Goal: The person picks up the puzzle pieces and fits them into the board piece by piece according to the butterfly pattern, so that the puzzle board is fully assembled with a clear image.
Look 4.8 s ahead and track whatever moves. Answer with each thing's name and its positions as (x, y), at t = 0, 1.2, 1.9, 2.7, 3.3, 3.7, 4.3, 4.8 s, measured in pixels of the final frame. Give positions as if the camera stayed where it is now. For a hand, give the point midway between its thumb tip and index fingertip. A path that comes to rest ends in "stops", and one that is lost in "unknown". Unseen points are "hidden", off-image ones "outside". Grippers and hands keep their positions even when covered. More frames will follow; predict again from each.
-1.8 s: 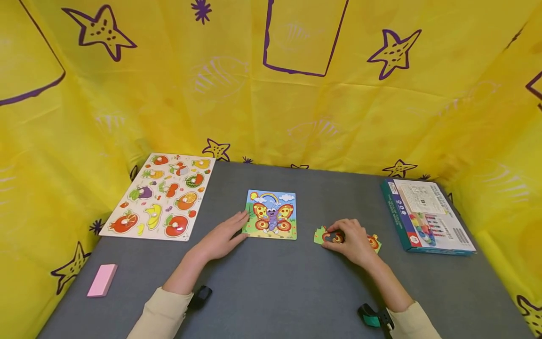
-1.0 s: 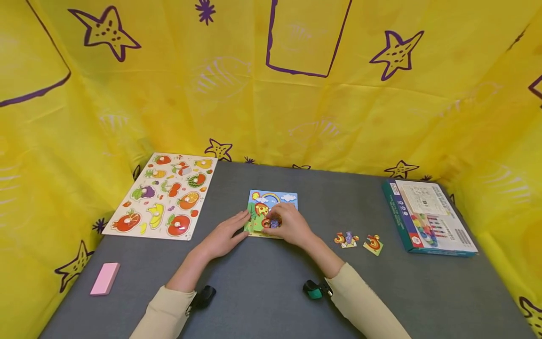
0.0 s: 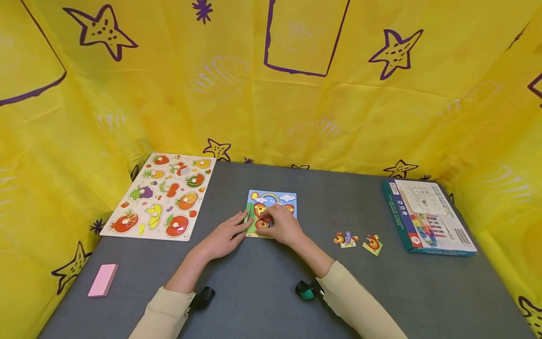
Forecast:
puzzle piece with purple butterfly body: (346, 239) (346, 239) (346, 239) (346, 239) (346, 239) (346, 239) (292, 226) (272, 224)
right hand: (255, 228) (255, 230) (252, 226) (253, 225) (326, 229) (350, 241) (295, 229) (271, 229)

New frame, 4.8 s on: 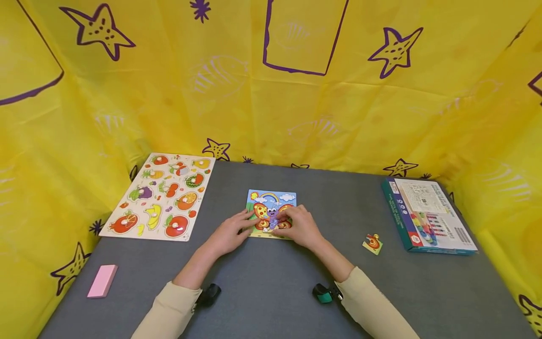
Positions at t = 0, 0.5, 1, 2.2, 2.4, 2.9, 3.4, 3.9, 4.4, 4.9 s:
puzzle piece with butterfly's orange right wing: (373, 244) (373, 244) (373, 244) (373, 244) (373, 244) (373, 244) (373, 244) (371, 244) (317, 231) (287, 227)
left hand: (253, 227) (252, 231) (252, 231) (261, 228) (261, 227) (261, 227) (262, 227) (263, 228) stops
right hand: (271, 228) (270, 229) (269, 228) (271, 228) (271, 228) (283, 226) (360, 230) (374, 249) (318, 235) (286, 231)

